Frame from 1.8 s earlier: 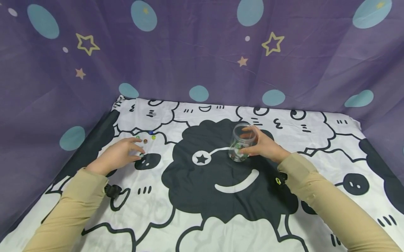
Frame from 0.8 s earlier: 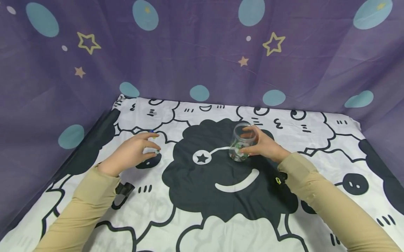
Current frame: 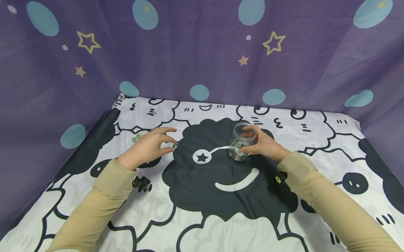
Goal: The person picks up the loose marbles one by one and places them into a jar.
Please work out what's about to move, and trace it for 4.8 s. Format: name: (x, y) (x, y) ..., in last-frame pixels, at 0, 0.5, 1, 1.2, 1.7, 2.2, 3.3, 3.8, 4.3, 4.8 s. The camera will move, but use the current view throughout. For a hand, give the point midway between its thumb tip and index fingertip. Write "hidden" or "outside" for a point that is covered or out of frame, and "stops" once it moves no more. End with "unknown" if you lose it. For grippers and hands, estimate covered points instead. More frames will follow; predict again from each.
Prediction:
clear greenish marble: (175, 146) (188, 144) (200, 142) (205, 140) (213, 137) (222, 134) (237, 128) (238, 128) hidden hidden
left hand: (170, 148) (183, 146) (196, 144) (201, 143) (210, 139) (219, 136) (234, 130) (236, 131) (234, 130) (232, 131)

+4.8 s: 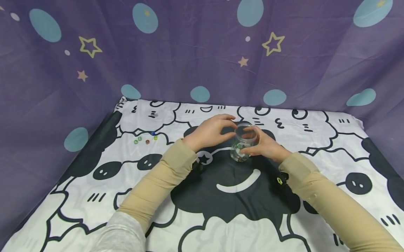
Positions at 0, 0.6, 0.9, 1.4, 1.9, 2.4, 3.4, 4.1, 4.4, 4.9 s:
left hand: (232, 132) (227, 136) (224, 140) (217, 144) (207, 146) (196, 147) (168, 142) (149, 140) (145, 141) (142, 142)

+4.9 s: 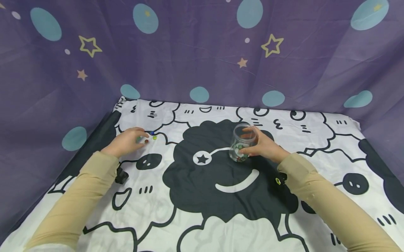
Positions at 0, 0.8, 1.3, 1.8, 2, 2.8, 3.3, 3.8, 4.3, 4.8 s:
reddish-brown marble: (146, 141) (146, 141) (146, 141) (146, 141) (146, 142) (146, 140) (146, 138) (148, 139) (154, 138) (165, 137)
left hand: (142, 142) (144, 143) (143, 144) (143, 143) (143, 143) (143, 143) (142, 141) (144, 140) (149, 140) (161, 138)

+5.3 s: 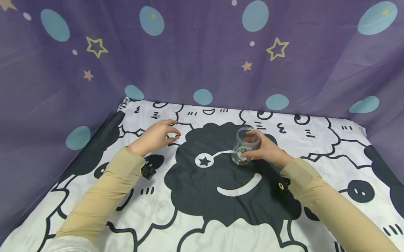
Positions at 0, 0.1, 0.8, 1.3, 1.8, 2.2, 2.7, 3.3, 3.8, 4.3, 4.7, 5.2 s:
reddish-brown marble: (177, 137) (179, 136) (198, 136) (217, 133) (238, 134) (243, 133) hidden hidden hidden hidden hidden hidden
left hand: (173, 139) (175, 139) (194, 138) (212, 136) (234, 136) (239, 136) (239, 136) (230, 137) (221, 144) (207, 151) (193, 154) (180, 156)

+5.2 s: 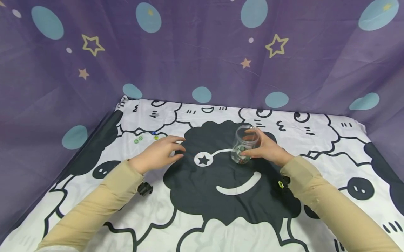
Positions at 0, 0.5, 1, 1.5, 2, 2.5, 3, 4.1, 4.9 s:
left hand: (179, 155) (167, 150) (155, 141) (154, 139) stops

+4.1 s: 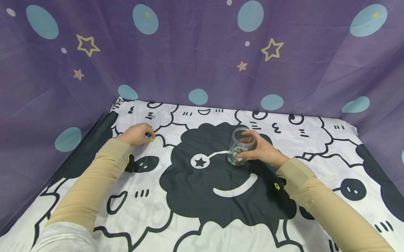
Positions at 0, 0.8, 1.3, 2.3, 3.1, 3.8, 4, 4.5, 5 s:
yellow marble: (152, 139) (153, 137) (157, 137) (165, 141) (179, 141) (193, 139) (198, 137) (213, 132) (224, 132)
left hand: (149, 140) (150, 139) (153, 139) (162, 143) (175, 143) (190, 141) (194, 139) (210, 135) (221, 134)

